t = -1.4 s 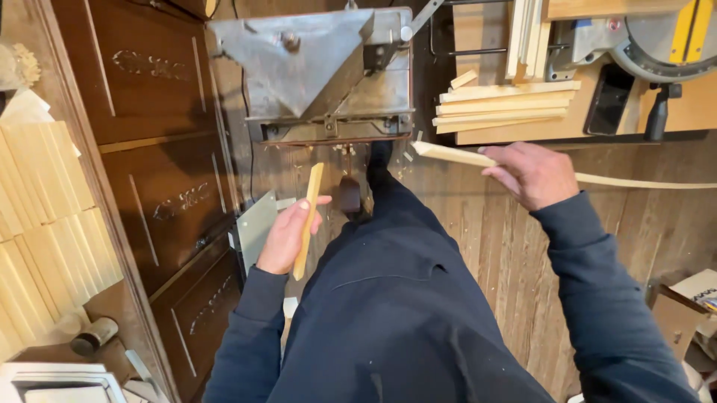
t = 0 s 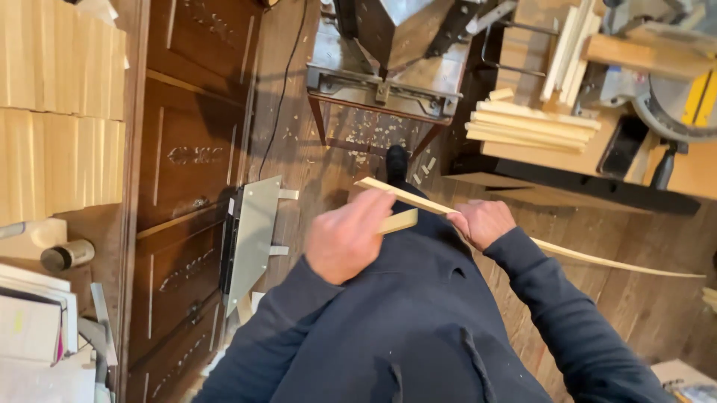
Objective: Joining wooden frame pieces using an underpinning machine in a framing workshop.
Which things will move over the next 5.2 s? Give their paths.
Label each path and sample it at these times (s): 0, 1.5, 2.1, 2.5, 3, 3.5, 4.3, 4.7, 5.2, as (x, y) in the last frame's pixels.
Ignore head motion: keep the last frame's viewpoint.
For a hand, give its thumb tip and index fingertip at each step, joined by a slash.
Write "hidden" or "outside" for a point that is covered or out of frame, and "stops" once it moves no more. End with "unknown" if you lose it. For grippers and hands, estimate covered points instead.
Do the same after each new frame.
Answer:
short mitred wooden piece: (392, 223) (254, 90) (330, 111) (375, 117) (450, 82) (440, 93) (384, 121) (385, 120) (435, 96)
long thin wooden strip: (536, 243) (426, 157) (490, 166) (555, 126) (603, 79) (585, 86) (582, 67) (593, 62) (592, 67)
left hand: (376, 214)/(387, 191) (259, 95)/(255, 83) (319, 115)/(333, 101) (388, 107)/(402, 91) (455, 69)/(464, 37) (447, 79)/(447, 77) (438, 74)/(440, 74) (438, 75)/(437, 74) (444, 72)/(443, 69)
right hand: (448, 216)/(463, 222) (438, 177)/(464, 182) (482, 183)/(511, 191) (559, 151)/(590, 155) (635, 113)/(664, 121) (600, 113)/(635, 110) (479, 80)/(482, 100) (474, 90)/(490, 105) (472, 96)/(481, 107)

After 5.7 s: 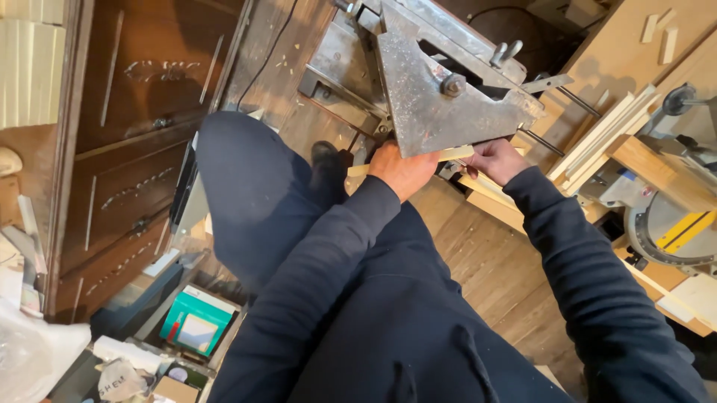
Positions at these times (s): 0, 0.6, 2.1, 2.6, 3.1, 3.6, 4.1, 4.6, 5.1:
short mitred wooden piece: (414, 160) (420, 165) (373, 190) (164, 189) (237, 184) (218, 85) (265, 8) (277, 15) outside
long thin wooden strip: (571, 222) (570, 226) (506, 274) (392, 270) (336, 286) (392, 223) (436, 135) (420, 123) (406, 117)
left hand: (430, 149)/(433, 139) (430, 153)/(437, 145) (384, 175)/(391, 168) (169, 178)/(176, 175) (220, 187)/(219, 183) (227, 97)/(220, 84) (264, 22)/(266, 10) (271, 24)/(278, 9) outside
right hand: (463, 157)/(464, 168) (470, 158)/(466, 161) (455, 214)/(464, 226) (353, 213)/(362, 233) (279, 213)/(301, 224) (386, 217)/(408, 231) (438, 144)/(459, 157) (387, 122)/(407, 124) (375, 104)/(393, 111)

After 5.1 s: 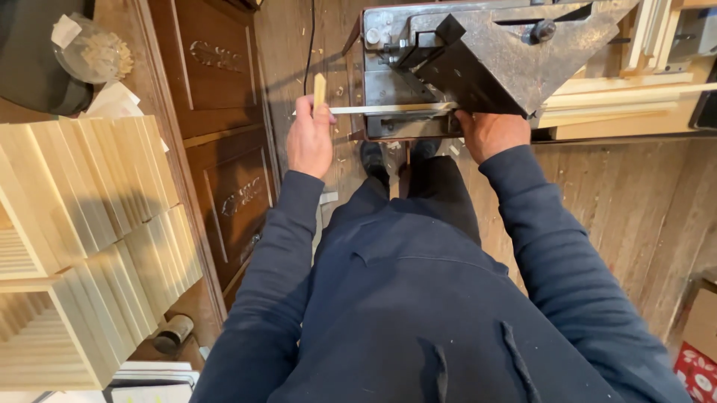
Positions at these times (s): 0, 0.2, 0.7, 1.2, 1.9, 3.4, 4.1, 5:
short mitred wooden piece: (319, 94) (328, 87) (358, 98) (321, 91) (285, 107) hidden (306, 133) (314, 127)
long thin wooden strip: (504, 104) (501, 102) (492, 102) (489, 102) (481, 100) (447, 110) (438, 110) (434, 113)
left hand: (329, 108)/(326, 104) (324, 106)/(334, 107) (368, 98)/(375, 90) (325, 104)/(315, 97) (303, 91)/(301, 70) (297, 113)/(297, 109) (295, 116)/(287, 109) (302, 114)/(295, 108)
right hand: (459, 114)/(474, 109) (459, 113)/(471, 106) (461, 113)/(471, 101) (461, 112)/(471, 100) (464, 110)/(472, 96) (391, 117)/(388, 107) (387, 117)/(384, 111) (383, 119)/(377, 112)

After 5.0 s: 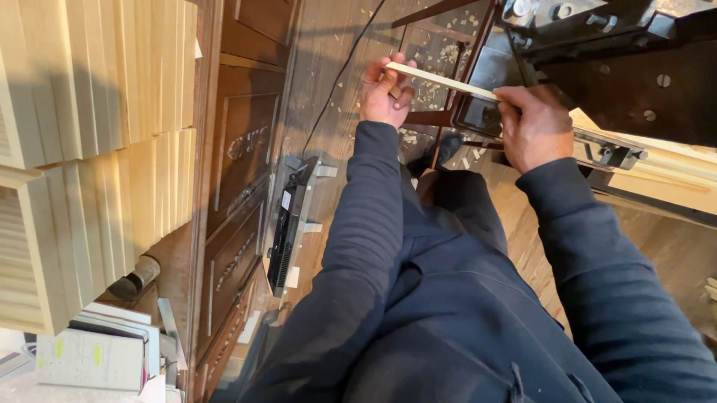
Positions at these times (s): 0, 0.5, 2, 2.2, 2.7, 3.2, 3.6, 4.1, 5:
short mitred wooden piece: (394, 92) (394, 89) (391, 89) (370, 113) (434, 152) (524, 54) (510, 66) (505, 75) (504, 78)
long thin wooden strip: (555, 116) (550, 114) (567, 108) (575, 103) (596, 102) (623, 102) (605, 100) (601, 100) (587, 98)
left hand: (388, 72)/(383, 63) (384, 71)/(381, 61) (391, 62)/(389, 52) (373, 95)/(373, 80) (436, 150)/(440, 131) (515, 52)/(525, 43) (501, 63)/(508, 55) (494, 73)/(497, 70) (494, 76)/(497, 71)
right hand: (504, 104)/(500, 95) (500, 104)/(494, 90) (509, 94)/(508, 87) (510, 92)/(509, 85) (516, 91)/(514, 82) (518, 88)/(519, 80) (517, 86)/(520, 79) (519, 86)/(523, 75) (537, 136)/(544, 116)

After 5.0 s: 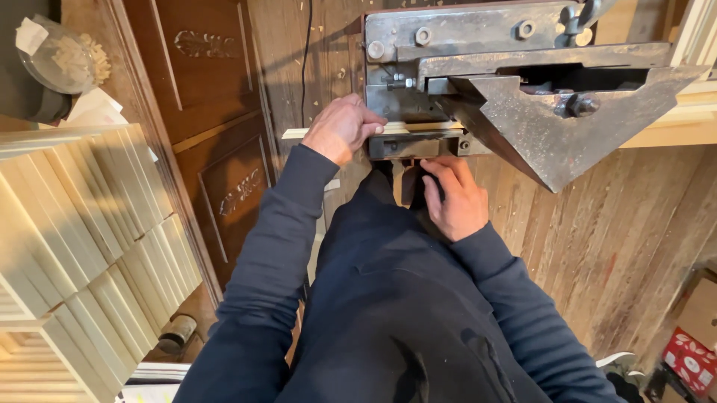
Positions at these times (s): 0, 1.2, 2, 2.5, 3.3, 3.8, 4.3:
long thin wooden strip: (470, 125) (451, 159) (447, 156) (449, 156) (468, 141) (467, 133) (463, 136)
left hand: (379, 130)/(382, 123) (291, 154)/(279, 135) (300, 134)/(293, 128) (298, 132)/(291, 126) (383, 131)/(384, 127) stops
right hand: (426, 181)/(425, 164) (384, 148)/(386, 141) (381, 146)/(384, 140) (380, 144)/(385, 138) (387, 144)/(391, 138) (489, 173)/(492, 170) (417, 170)/(430, 136)

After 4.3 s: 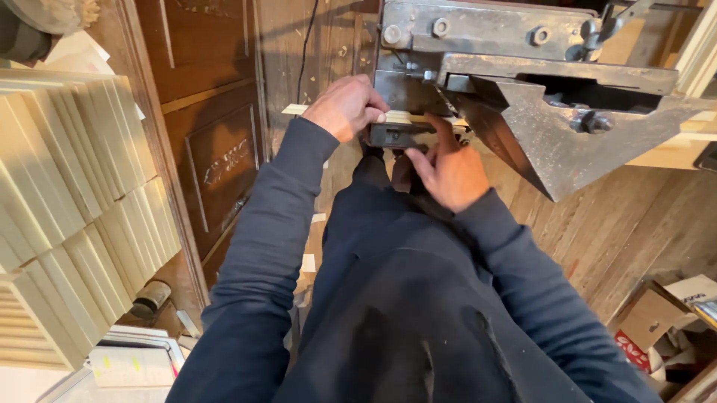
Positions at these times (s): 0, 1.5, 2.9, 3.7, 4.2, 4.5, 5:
short mitred wooden piece: (392, 116) (541, 199) (533, 180) (546, 182) (544, 191) (482, 237) (500, 217)
long thin wooden strip: (465, 123) (484, 123) (494, 129) (489, 130) (484, 131) (492, 135) (493, 136)
left hand: (382, 115)/(381, 109) (385, 117)/(384, 110) (399, 121)/(400, 113) (390, 122)/(391, 115) stops
right hand: (415, 154)/(431, 120) (591, 150)/(578, 158) (580, 131)/(568, 133) (584, 131)/(581, 141) (596, 140)/(579, 145) (507, 185)/(497, 196) (523, 171)/(525, 164)

